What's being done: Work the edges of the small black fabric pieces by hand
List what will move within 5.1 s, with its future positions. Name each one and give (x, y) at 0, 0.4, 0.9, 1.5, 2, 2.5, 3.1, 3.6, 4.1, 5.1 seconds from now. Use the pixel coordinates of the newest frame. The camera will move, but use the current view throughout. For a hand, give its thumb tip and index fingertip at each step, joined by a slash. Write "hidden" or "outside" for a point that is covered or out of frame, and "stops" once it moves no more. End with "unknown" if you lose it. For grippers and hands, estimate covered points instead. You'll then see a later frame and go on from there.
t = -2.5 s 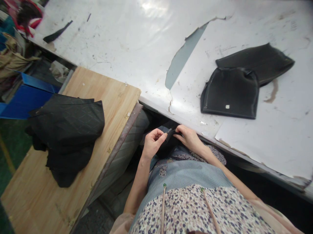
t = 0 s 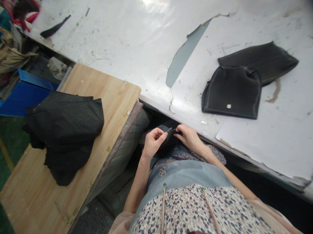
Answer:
left hand: (168, 132)/(164, 137) (168, 132)/(164, 138) (167, 133)/(164, 137) (167, 133)/(164, 137) (167, 133)/(164, 137) (167, 133)/(164, 137) (167, 134)/(164, 138) (167, 135)/(164, 139) (167, 134)/(164, 138) (153, 133)/(155, 132)

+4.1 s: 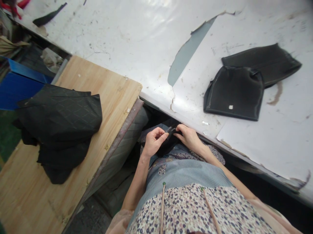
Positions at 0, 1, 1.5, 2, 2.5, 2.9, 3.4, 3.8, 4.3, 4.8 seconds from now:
small black fabric piece: (168, 143) (165, 144) (161, 144) (159, 143) (154, 144) (148, 145) (147, 144) (144, 143) (153, 147) (154, 145)
left hand: (168, 133)/(165, 137) (154, 132)/(156, 131) (150, 133)/(151, 132) (145, 134)/(147, 132) (137, 135)/(139, 134) (133, 138)/(133, 136) (130, 138)/(133, 135) (116, 139)/(123, 134) (154, 140)/(151, 142) (150, 136)/(148, 142)
right hand: (175, 133)/(177, 134) (168, 137)/(174, 137) (166, 137)/(171, 140) (166, 134)/(171, 136) (160, 134)/(166, 136) (158, 132)/(162, 136) (155, 131)/(161, 135) (153, 130)/(160, 134) (151, 139)/(160, 141) (158, 144)/(159, 140)

